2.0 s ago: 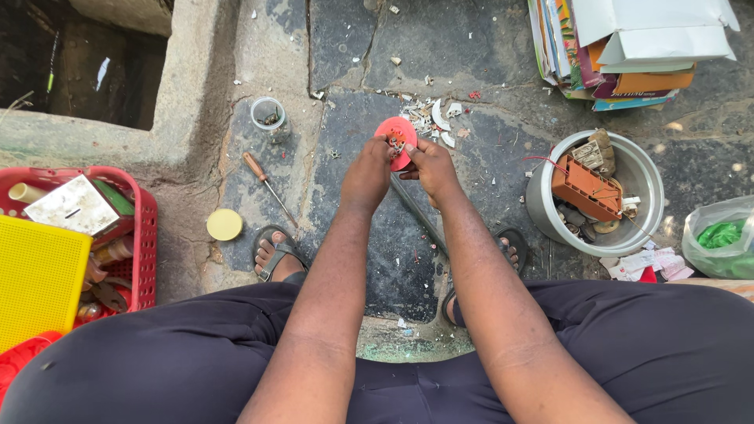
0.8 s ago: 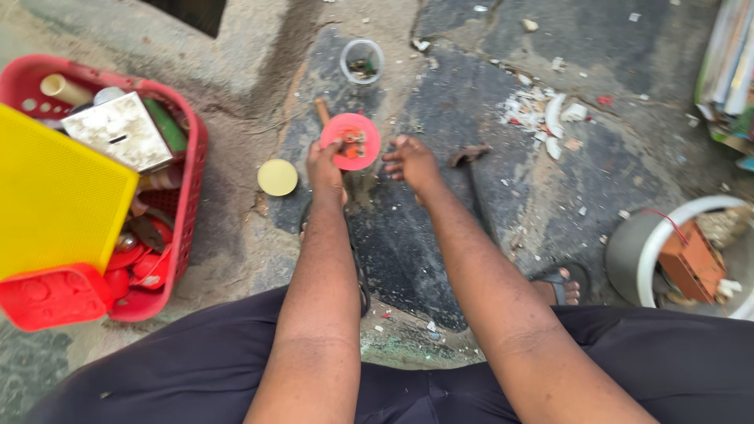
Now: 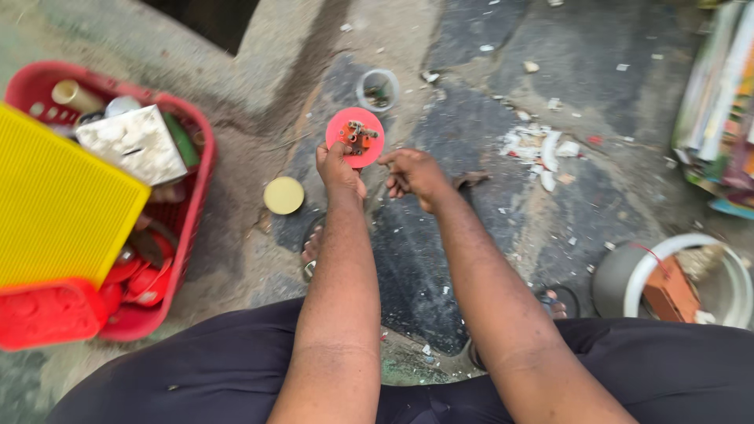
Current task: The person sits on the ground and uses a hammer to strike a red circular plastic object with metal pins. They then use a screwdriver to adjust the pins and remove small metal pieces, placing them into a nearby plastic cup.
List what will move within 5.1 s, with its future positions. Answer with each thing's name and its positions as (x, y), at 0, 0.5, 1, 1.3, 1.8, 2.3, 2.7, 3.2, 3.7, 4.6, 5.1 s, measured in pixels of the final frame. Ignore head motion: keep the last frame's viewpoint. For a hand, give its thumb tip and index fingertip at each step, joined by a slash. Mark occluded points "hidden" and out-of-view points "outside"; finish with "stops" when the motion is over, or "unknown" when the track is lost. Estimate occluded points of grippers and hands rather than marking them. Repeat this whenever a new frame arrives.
red circular plastic disc with metal pins: (355, 137) (542, 144) (594, 165) (589, 170) (591, 172) (567, 153) (561, 150) (524, 141) (551, 136) (574, 145) (625, 147)
screwdriver with wooden handle: (404, 169) (595, 226) (605, 209) (608, 212) (591, 225) (591, 199) (581, 200) (572, 186) (616, 202) (574, 202) (583, 197)
left hand: (346, 147)/(337, 139) (516, 145)/(539, 118) (564, 156)/(602, 130) (557, 146)/(606, 131) (569, 145)/(621, 121) (545, 130)/(587, 99) (542, 124)/(580, 96) (498, 115)/(535, 106) (521, 112)/(566, 77) (561, 131)/(592, 82) (610, 138)/(661, 73)
right hand: (393, 166)/(381, 157) (612, 212)/(597, 204) (611, 224)/(589, 222) (611, 222)/(592, 225) (587, 221)/(594, 216) (596, 213)/(585, 231) (587, 209)/(570, 243) (569, 202)/(531, 212) (616, 218)/(606, 235) (575, 214)/(563, 223) (581, 211)/(559, 222)

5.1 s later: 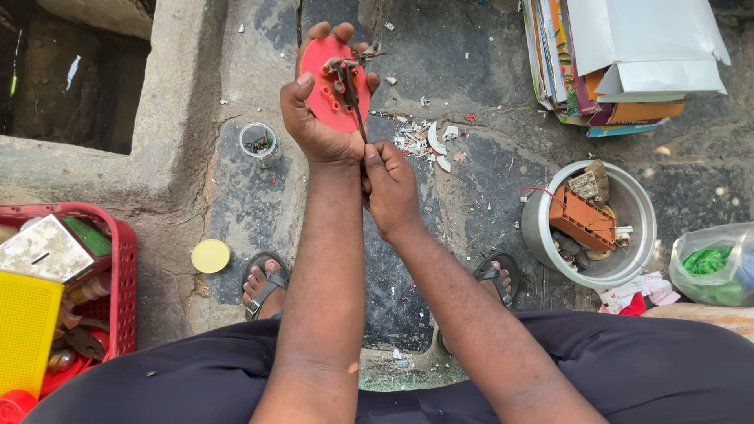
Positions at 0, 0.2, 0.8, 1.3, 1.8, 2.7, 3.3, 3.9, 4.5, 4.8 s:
red circular plastic disc with metal pins: (333, 85) (327, 88) (340, 104) (347, 111) (353, 107) (369, 112) (358, 119) (359, 121) (399, 136) (345, 136)
screwdriver with wooden handle: (364, 138) (360, 140) (405, 137) (407, 139) (400, 141) (387, 155) (412, 145) (419, 150) (412, 168) (441, 151)
left hand: (304, 81)/(323, 28) (297, 81)/(318, 34) (307, 87)/(340, 48) (332, 95)/(365, 61) (337, 91)/(369, 58) (362, 92)/(380, 66) (340, 92)/(362, 75) (358, 87)/(358, 85) (415, 137)/(408, 133) (319, 110)/(345, 100)
right hand: (369, 149)/(361, 165) (367, 148)/(365, 166) (411, 149)/(420, 146) (411, 148)/(420, 149) (402, 148)/(409, 160) (389, 161)/(388, 182) (412, 154)/(433, 164) (426, 180)/(433, 152) (434, 190)/(429, 179) (463, 165)/(461, 145)

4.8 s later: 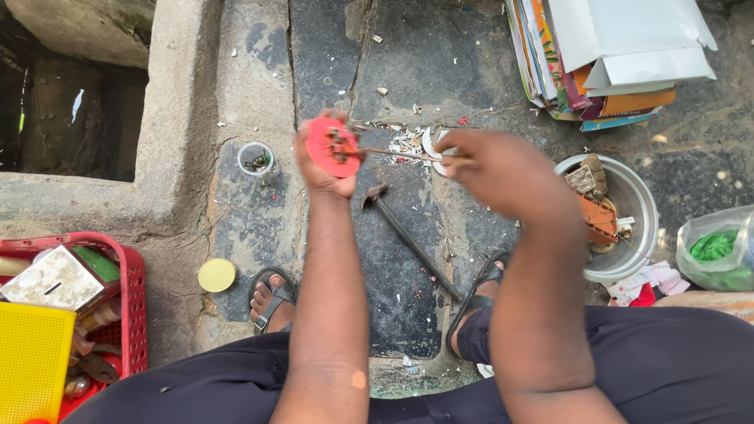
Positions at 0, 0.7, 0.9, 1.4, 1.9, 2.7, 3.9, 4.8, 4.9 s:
red circular plastic disc with metal pins: (332, 147) (372, 122) (380, 124) (357, 135) (308, 122) (311, 106) (295, 121) (299, 129) (297, 134)
screwdriver with wooden handle: (424, 157) (426, 112) (430, 115) (409, 122) (411, 121) (387, 158) (348, 174) (344, 174) (332, 174)
left hand: (304, 124)/(330, 112) (353, 112)/(378, 71) (367, 114)/(388, 76) (335, 111)/(357, 87) (256, 113)/(308, 77) (294, 121)/(282, 64) (266, 114)/(270, 77) (274, 120)/(278, 90) (271, 123)/(273, 97)
right hand: (447, 169)/(444, 149) (383, 127)/(404, 132) (388, 125)/(403, 129) (382, 135)/(393, 145) (419, 158)/(414, 143) (403, 184)/(395, 153) (369, 205)/(359, 173) (366, 206)/(356, 179) (358, 215)/(351, 184)

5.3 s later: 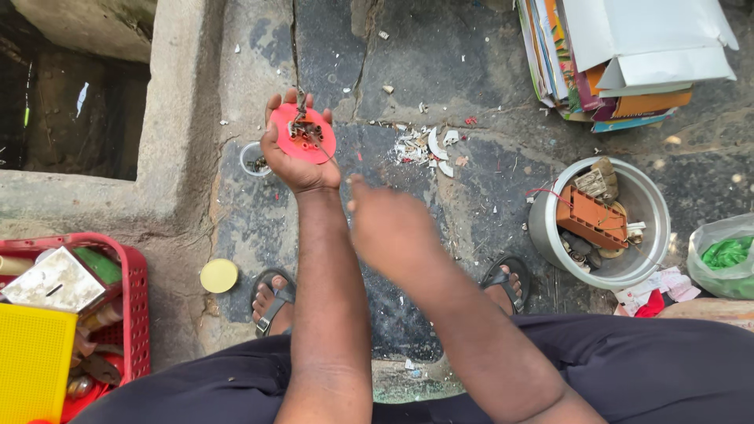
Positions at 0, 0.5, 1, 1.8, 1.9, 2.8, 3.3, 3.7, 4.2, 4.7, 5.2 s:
red circular plastic disc with metal pins: (303, 133) (313, 145) (333, 152) (301, 223) (299, 222) (390, 147) (402, 142) (437, 146) (415, 136) (418, 155) (358, 115)
screwdriver with wooden handle: (342, 173) (414, 160) (371, 140) (255, 138) (248, 136) (472, 143) (479, 137) (504, 137) (444, 144) (438, 151) (452, 173)
left hand: (269, 124)/(274, 95) (278, 137)/(292, 107) (305, 138)/(328, 113) (278, 211)/(291, 200) (276, 211)/(290, 198) (349, 124)/(391, 106) (368, 116)/(409, 93) (431, 120)/(462, 101) (413, 120)/(425, 101) (396, 113)/(437, 133) (339, 95)/(339, 94)
right hand: (358, 205)/(360, 174) (411, 172)/(406, 165) (361, 155)/(356, 139) (250, 154)/(248, 145) (243, 153)/(242, 141) (458, 159)/(451, 162) (467, 154)/(458, 148) (458, 154)/(495, 106) (427, 151)/(434, 166) (435, 164)/(436, 149) (450, 185)/(438, 151)

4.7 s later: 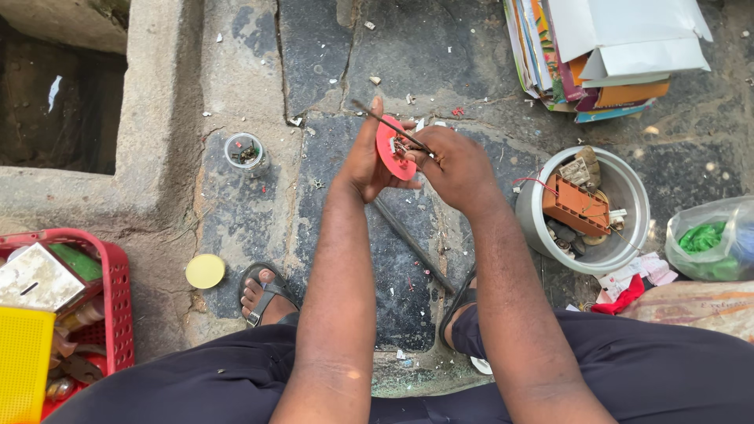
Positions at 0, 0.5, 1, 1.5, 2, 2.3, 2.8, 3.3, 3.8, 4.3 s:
red circular plastic disc with metal pins: (396, 147) (334, 106) (325, 111) (303, 113) (293, 118) (274, 126) (259, 126) (265, 109) (271, 106) (268, 98)
screwdriver with wooden handle: (415, 143) (428, 164) (396, 157) (368, 171) (351, 173) (326, 180) (309, 184) (337, 166) (344, 171) (337, 165)
left hand: (372, 104)/(415, 125) (314, 85)/(315, 85) (295, 91)/(294, 79) (286, 102)/(275, 81) (252, 98)/(268, 94) (237, 109)/(243, 110) (216, 111)/(225, 111) (223, 94)/(235, 88) (224, 94)/(239, 74) (233, 90)/(236, 57)
right hand: (412, 155)/(412, 140) (427, 176)/(414, 142) (426, 187)/(402, 154) (382, 202)/(382, 172) (367, 209)/(366, 180) (345, 221)/(340, 186) (325, 232)/(325, 196) (347, 202)/(349, 168) (356, 202)/(351, 169) (356, 205)/(347, 165)

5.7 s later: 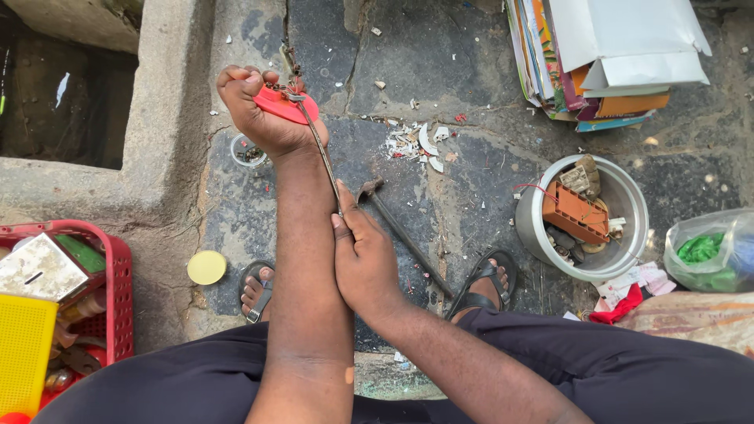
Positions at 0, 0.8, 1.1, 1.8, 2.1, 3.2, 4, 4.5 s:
red circular plastic disc with metal pins: (285, 102) (283, 95) (289, 97) (317, 119) (342, 133) (375, 160) (312, 166) (327, 164)
screwdriver with wooden handle: (331, 177) (365, 164) (360, 163) (365, 179) (404, 141) (411, 145) (327, 150) (335, 155)
left hand: (248, 81)/(239, 76) (231, 76)/(250, 52) (246, 79)/(260, 52) (285, 105)/(299, 68) (317, 113)/(338, 81) (375, 137)/(388, 119) (253, 120)/(252, 122) (216, 105)/(213, 106)
right hand: (337, 220)/(338, 185) (376, 192)/(375, 160) (368, 193)/(367, 158) (368, 178)/(352, 178) (384, 163)/(389, 163) (388, 165)/(398, 159) (313, 166)/(319, 161) (323, 171)/(330, 169)

